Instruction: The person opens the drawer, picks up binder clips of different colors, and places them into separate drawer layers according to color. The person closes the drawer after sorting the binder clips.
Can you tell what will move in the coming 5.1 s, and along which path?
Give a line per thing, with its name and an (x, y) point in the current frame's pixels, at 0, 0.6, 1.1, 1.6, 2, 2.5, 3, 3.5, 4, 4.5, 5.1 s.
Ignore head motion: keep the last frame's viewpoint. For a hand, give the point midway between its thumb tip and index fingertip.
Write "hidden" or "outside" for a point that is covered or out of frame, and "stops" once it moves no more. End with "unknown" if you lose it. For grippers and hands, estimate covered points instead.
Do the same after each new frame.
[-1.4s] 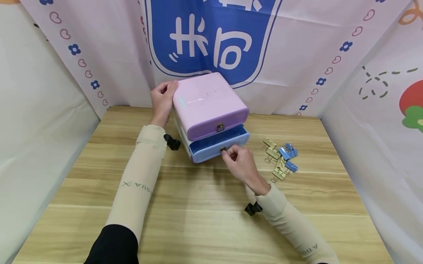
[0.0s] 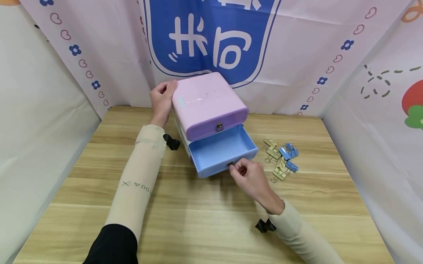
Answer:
yellow binder clip: (279, 174) (279, 174) (279, 174) (279, 174) (279, 174) (277, 174) (277, 175) (276, 170) (274, 157) (265, 147) (237, 142)
right hand: (227, 171) (226, 175) (238, 174) (260, 168) (271, 173) (272, 176) (275, 174) (275, 166) (274, 154) (264, 145) (235, 139)

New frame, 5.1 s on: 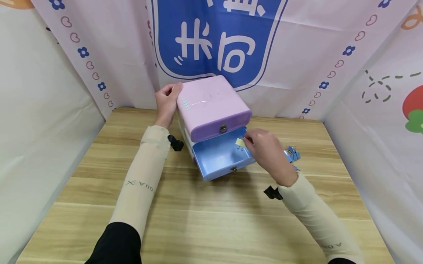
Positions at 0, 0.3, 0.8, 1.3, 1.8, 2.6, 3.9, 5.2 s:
yellow binder clip: (241, 143) (233, 146) (230, 146) stops
right hand: (239, 140) (231, 141) (227, 144) (228, 145) (251, 142) (276, 152) (276, 163) (283, 156)

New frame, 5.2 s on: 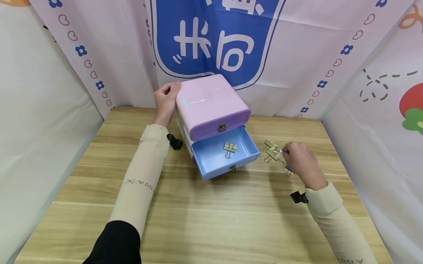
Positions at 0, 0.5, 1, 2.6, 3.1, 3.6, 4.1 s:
yellow binder clip: hidden (277, 149) (269, 140) (215, 150) (211, 155) (208, 155) (211, 158)
right hand: (281, 155) (278, 149) (267, 138) (212, 148) (210, 151) (203, 155) (203, 156)

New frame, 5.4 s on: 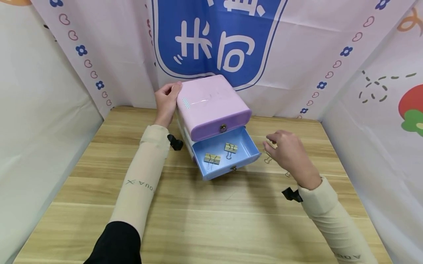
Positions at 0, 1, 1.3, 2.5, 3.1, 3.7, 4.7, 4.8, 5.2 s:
yellow binder clip: hidden (273, 155) (272, 155) (271, 155) (269, 155) (266, 146) (246, 137) (242, 138) (226, 140)
right hand: (259, 141) (269, 151) (266, 153) (267, 149) (264, 148) (264, 141) (245, 135) (241, 135) (225, 138)

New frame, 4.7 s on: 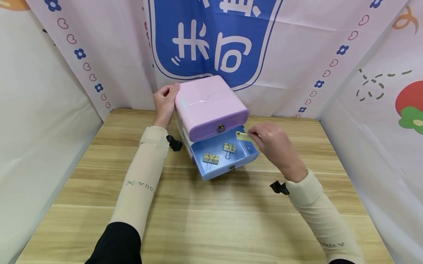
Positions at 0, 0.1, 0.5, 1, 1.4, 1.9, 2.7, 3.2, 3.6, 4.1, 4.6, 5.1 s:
yellow binder clip: (244, 136) (240, 137) (224, 140) (214, 147) stops
right hand: (243, 134) (238, 135) (223, 138) (212, 144) (212, 146) (209, 149) (236, 140) (256, 134) (262, 137) (262, 142) stops

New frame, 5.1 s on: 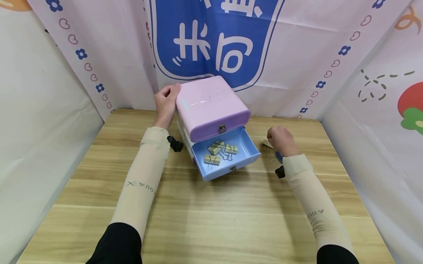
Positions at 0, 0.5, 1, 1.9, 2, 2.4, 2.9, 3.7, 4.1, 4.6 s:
yellow binder clip: (268, 143) (272, 140) (267, 135) (248, 133) (246, 134) (238, 138) (236, 140) stops
right hand: (265, 141) (266, 136) (263, 131) (244, 132) (243, 133) (237, 137) (234, 140) (231, 140) (229, 143) (235, 139)

